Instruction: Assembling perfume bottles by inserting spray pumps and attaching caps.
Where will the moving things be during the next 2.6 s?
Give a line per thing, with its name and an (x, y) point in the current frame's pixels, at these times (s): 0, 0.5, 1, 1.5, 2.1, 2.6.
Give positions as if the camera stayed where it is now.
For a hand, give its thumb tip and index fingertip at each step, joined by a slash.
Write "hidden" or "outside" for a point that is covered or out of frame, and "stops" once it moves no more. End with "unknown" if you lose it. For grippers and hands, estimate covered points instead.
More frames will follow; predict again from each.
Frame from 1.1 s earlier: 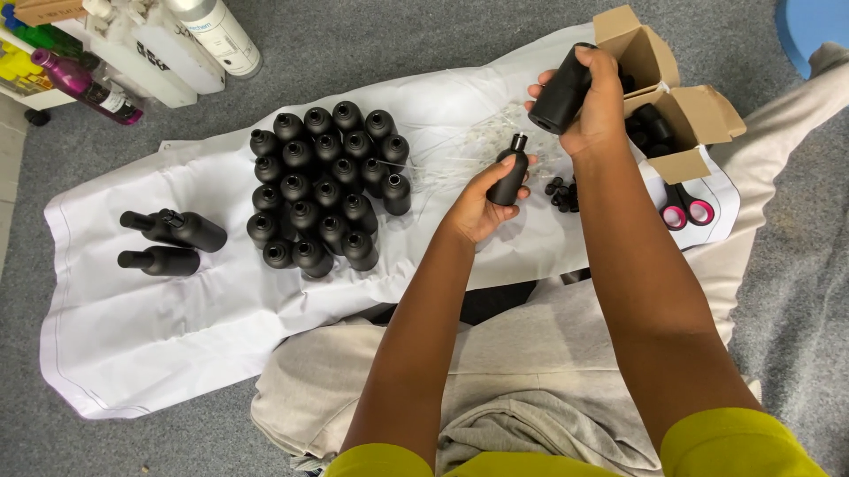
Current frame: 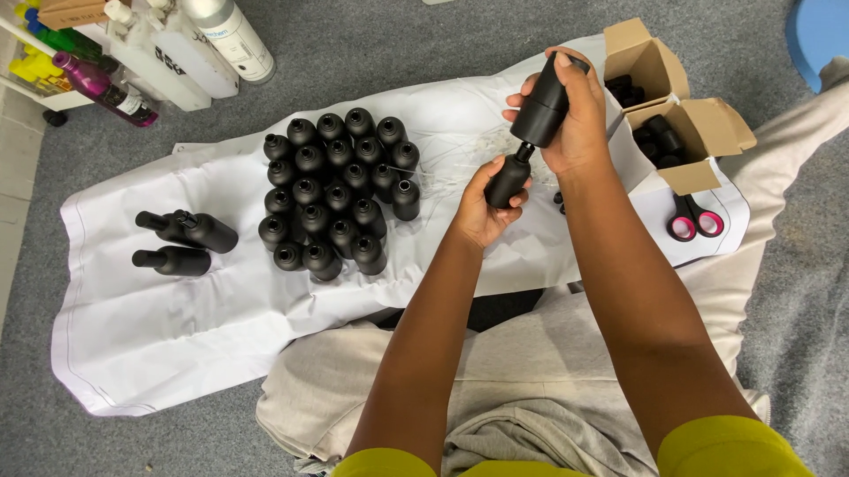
black cylindrical pressing tool: (549, 99) (551, 100) (525, 113) (515, 120) (521, 122) (594, 58)
left hand: (497, 158)/(517, 163) (494, 151)/(527, 161) (534, 186)/(532, 180) (525, 195)/(527, 185) (525, 198)/(527, 186) (530, 185)/(534, 184)
right hand: (568, 62)/(554, 51) (573, 59)/(555, 56) (514, 87)/(513, 80) (503, 96)/(502, 91) (509, 95)/(519, 92) (598, 31)/(615, 4)

